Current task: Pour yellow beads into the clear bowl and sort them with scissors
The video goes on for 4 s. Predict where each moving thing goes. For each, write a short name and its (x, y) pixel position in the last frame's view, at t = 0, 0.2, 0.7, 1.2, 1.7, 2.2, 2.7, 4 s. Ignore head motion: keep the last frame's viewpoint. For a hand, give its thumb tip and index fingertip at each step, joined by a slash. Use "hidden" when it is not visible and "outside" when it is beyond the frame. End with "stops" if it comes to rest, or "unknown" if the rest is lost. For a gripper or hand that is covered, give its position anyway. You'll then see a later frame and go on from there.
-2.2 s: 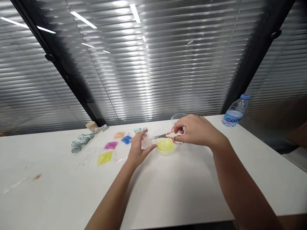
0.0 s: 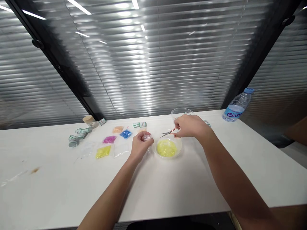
rose-gold scissors: (170, 132) (169, 129) (170, 130) (169, 135) (161, 137) (157, 139) (153, 139) (161, 129)
clear bowl with yellow beads: (167, 146) (165, 141) (158, 132) (155, 132) (150, 132) (147, 132) (147, 131) (153, 135)
small clear plastic container: (146, 137) (143, 135) (139, 134) (137, 134) (134, 132) (131, 132) (130, 131) (139, 134)
left hand: (154, 140)/(150, 136) (150, 138)/(146, 132) (143, 135)/(139, 129) (141, 134)/(138, 128) (138, 133)/(135, 127) (137, 132)/(133, 126) (136, 131)/(131, 126) (145, 135)/(143, 124)
right hand: (177, 136)/(180, 131) (177, 134)/(180, 130) (176, 133)/(179, 131) (174, 137)/(176, 133) (166, 141)/(169, 138) (161, 143)/(164, 138) (157, 144)/(161, 140) (169, 133)/(172, 129)

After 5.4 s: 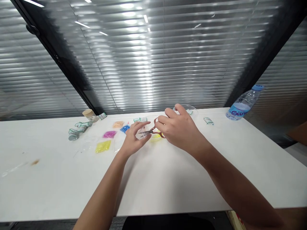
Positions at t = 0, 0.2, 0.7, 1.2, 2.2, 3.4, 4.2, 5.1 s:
rose-gold scissors: (152, 131) (156, 130) (167, 127) (166, 130) (161, 138) (156, 129) (162, 128) (161, 131)
clear bowl with yellow beads: (156, 136) (156, 136) (156, 136) (154, 139) (150, 131) (150, 134) (158, 143) (158, 143)
small clear plastic container: (141, 134) (141, 133) (141, 132) (136, 130) (133, 128) (132, 127) (143, 133) (144, 134)
left hand: (150, 134)/(151, 124) (149, 133)/(150, 124) (148, 131)/(147, 124) (140, 132)/(140, 126) (138, 128)/(138, 121) (138, 127)/(136, 122) (151, 133)/(146, 128) (154, 135)/(150, 131)
right hand: (165, 123)/(162, 128) (164, 126)/(165, 126) (175, 131)/(178, 128) (173, 131)/(176, 129) (167, 140)/(171, 137) (164, 132)/(167, 130) (171, 132)/(175, 129) (169, 133)/(175, 132)

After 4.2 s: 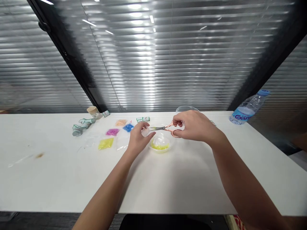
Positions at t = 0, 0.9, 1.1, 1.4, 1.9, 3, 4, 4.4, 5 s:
rose-gold scissors: (166, 128) (165, 130) (166, 131) (165, 131) (165, 129) (166, 140) (156, 138) (154, 137) (168, 124)
clear bowl with yellow beads: (161, 142) (161, 142) (161, 142) (161, 142) (161, 142) (155, 134) (149, 132) (148, 132) (159, 139)
small clear plastic container: (146, 132) (148, 133) (148, 134) (147, 134) (146, 132) (137, 128) (133, 126) (132, 125) (141, 130)
left hand: (154, 132)/(149, 127) (157, 135)/(153, 130) (157, 135)/(153, 130) (158, 135)/(154, 130) (154, 133)/(151, 128) (142, 128)/(141, 122) (138, 127)/(137, 121) (137, 127)/(136, 121) (148, 129)/(144, 128)
right hand: (175, 132)/(179, 129) (173, 134)/(179, 132) (174, 133)/(179, 133) (172, 133)/(177, 132) (175, 129)/(178, 129) (173, 141)/(177, 139) (164, 140)/(164, 139) (163, 139)/(163, 136) (180, 127)/(178, 125)

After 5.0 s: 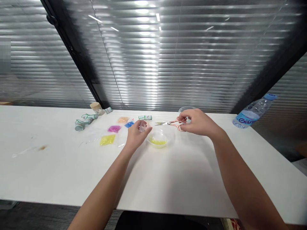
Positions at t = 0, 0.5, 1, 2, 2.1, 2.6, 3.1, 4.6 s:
rose-gold scissors: (170, 123) (167, 128) (163, 130) (178, 116) (183, 116) (182, 123) (198, 118) (188, 127)
clear bowl with yellow beads: (159, 137) (159, 137) (159, 137) (162, 137) (161, 135) (163, 131) (177, 119) (174, 120)
small clear plastic container: (142, 128) (148, 131) (148, 132) (143, 128) (143, 128) (142, 125) (159, 133) (163, 135)
left hand: (150, 127)/(146, 126) (153, 132)/(151, 128) (154, 133)/(153, 129) (147, 130)/(148, 126) (147, 128)/(147, 124) (150, 124)/(146, 121) (164, 136)/(158, 124) (171, 139)/(163, 124)
right hand: (182, 127)/(181, 125) (178, 130)/(177, 128) (177, 128)/(177, 130) (181, 123)/(186, 124) (180, 121)/(186, 125) (176, 127)/(178, 129) (185, 124)/(192, 121) (176, 131)/(190, 124)

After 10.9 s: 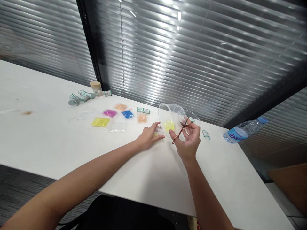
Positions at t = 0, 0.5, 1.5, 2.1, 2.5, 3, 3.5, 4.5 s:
rose-gold scissors: (182, 128) (182, 129) (200, 125) (202, 125) (202, 125) (185, 131) (184, 131) (183, 130)
clear bowl with yellow beads: (172, 119) (172, 120) (181, 118) (183, 116) (182, 116) (173, 118) stops
right hand: (170, 134)/(185, 126) (169, 134)/(185, 126) (191, 122)/(193, 127) (189, 122)/(196, 126) (188, 123)/(196, 126) (173, 130)/(188, 125) (171, 132)/(188, 126) (170, 132)/(186, 126)

